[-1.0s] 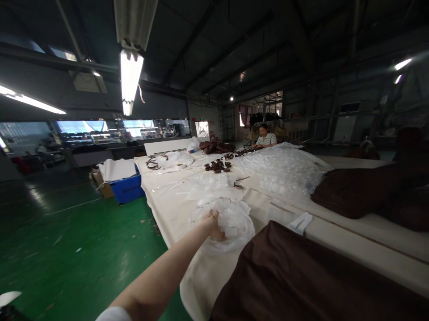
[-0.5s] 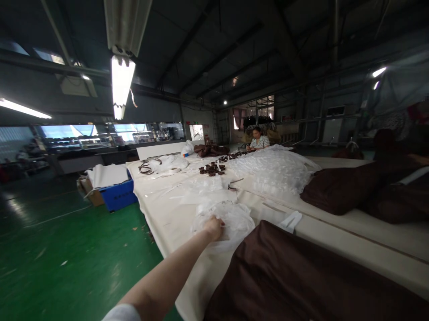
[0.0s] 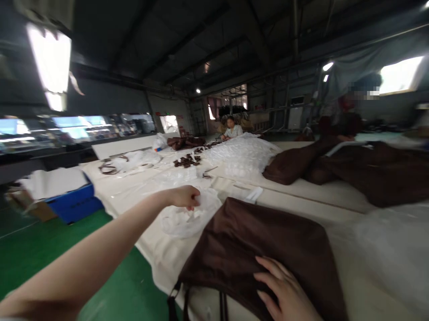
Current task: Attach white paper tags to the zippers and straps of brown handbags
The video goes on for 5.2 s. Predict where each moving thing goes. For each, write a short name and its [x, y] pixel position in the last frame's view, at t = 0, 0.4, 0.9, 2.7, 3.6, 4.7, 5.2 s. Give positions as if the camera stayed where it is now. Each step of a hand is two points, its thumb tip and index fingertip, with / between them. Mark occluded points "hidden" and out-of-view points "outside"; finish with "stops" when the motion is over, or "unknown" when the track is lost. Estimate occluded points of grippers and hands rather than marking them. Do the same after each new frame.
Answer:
brown leather handbag: [258, 254] [258, 254] [258, 254] [254, 240] [263, 240] [264, 245] [261, 246]
small white paper tag: [197, 200] [396, 286] [428, 315] [327, 307] [244, 268] [265, 290] [265, 282]
small white paper tag: hidden [409, 317] [370, 319] stops
left hand: [200, 208]/[198, 210] [389, 310]/[381, 310] [416, 319]/outside [344, 306]/[325, 307] [248, 262]/[243, 266] [265, 291]/[270, 296] [265, 280]/[273, 292]

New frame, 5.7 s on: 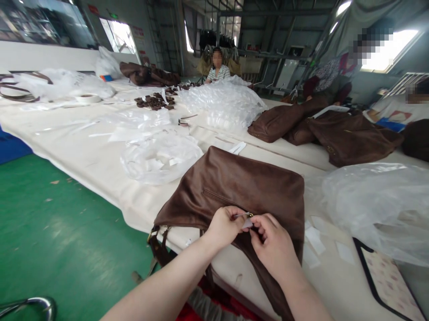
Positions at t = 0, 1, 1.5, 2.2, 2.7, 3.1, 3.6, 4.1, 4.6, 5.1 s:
brown leather handbag: [241, 193] [242, 191] [245, 192] [239, 189] [229, 193] [231, 193] [227, 195] [239, 196] stops
piece of clear tape: hidden hidden hidden hidden hidden hidden outside [350, 290] [249, 219] [246, 221]
left hand: [250, 216]/[251, 221] [243, 219]/[253, 216] [245, 219]/[250, 214] [248, 212]/[246, 218] [244, 221]/[250, 224] [245, 218]/[247, 217] [247, 221]/[247, 219] [243, 222]/[249, 223] [239, 223]/[246, 213] [245, 222]/[250, 224]
right hand: [257, 229]/[251, 224] [254, 215]/[248, 210] [254, 216]/[251, 216] [260, 227]/[248, 218] outside outside outside unknown

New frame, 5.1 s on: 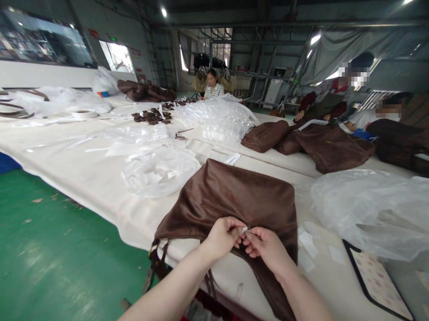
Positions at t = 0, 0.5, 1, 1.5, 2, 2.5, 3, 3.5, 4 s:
small white paper tag: [244, 230] [248, 234] [249, 231] [248, 233] [249, 235] [257, 235] [257, 230] [259, 231] hidden
left hand: [243, 231]/[248, 232] [244, 238]/[252, 238] [247, 235]/[245, 240] [243, 247]/[250, 234] [243, 234]/[249, 229] [256, 223]/[254, 223] [257, 229]/[254, 227] [256, 228]/[254, 222] [241, 243]/[243, 201]
right hand: [243, 232]/[243, 240] [249, 235]/[250, 243] [252, 234]/[250, 240] [249, 234]/[247, 241] [248, 239]/[248, 250] [260, 236]/[259, 241] [262, 231]/[266, 237] [261, 237]/[260, 245] [256, 237]/[257, 245]

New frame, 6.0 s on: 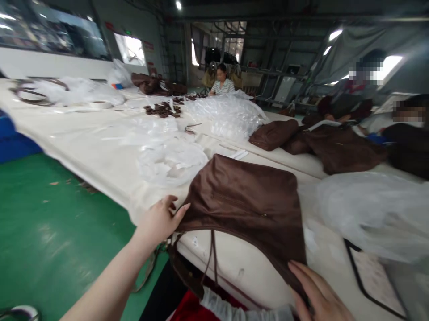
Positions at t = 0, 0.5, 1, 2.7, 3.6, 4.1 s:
brown leather handbag: [248, 203] [246, 199] [248, 201] [257, 215] [243, 212] [248, 213]
long white paper strip: hidden hidden hidden [144, 318] [127, 319] [150, 310]

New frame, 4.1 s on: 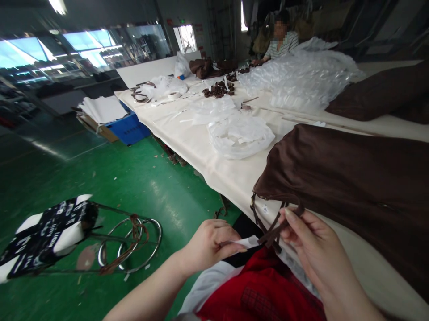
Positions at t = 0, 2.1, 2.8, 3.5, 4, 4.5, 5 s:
brown leather handbag: [359, 187] [371, 185] [350, 172] [359, 175] [360, 174] [361, 174] [363, 173]
long white paper strip: [241, 244] [232, 253] [230, 252] [239, 237] [243, 238] [252, 235] [253, 237]
left hand: [246, 252]/[242, 249] [251, 223]/[240, 240] [252, 216]/[241, 232] [251, 208]/[252, 217] [261, 204]/[260, 214] [268, 204]/[265, 214] [262, 202]/[263, 213]
right hand: [286, 215]/[282, 213] [253, 214]/[260, 234] [267, 211]/[252, 208] [270, 206]/[259, 203] [273, 204]/[265, 204] [275, 208]/[262, 198] [275, 207]/[263, 201]

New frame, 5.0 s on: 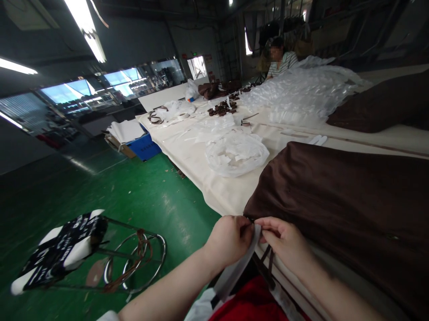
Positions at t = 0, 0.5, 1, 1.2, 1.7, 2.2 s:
brown leather handbag: [349, 201] [350, 204] [350, 201] [355, 204] [357, 202] [347, 202]
long white paper strip: [238, 267] [235, 263] [235, 267] [235, 265] [252, 229] [248, 226]
left hand: [249, 227]/[251, 238] [248, 224]/[251, 235] [252, 223]/[253, 231] [253, 224]/[255, 229] [245, 223]/[247, 219] [245, 230]/[244, 220]
right hand: [263, 233]/[252, 225] [258, 228]/[253, 228] [264, 227]/[262, 233] [263, 227]/[262, 232] [251, 223]/[252, 230] [250, 227]/[250, 230]

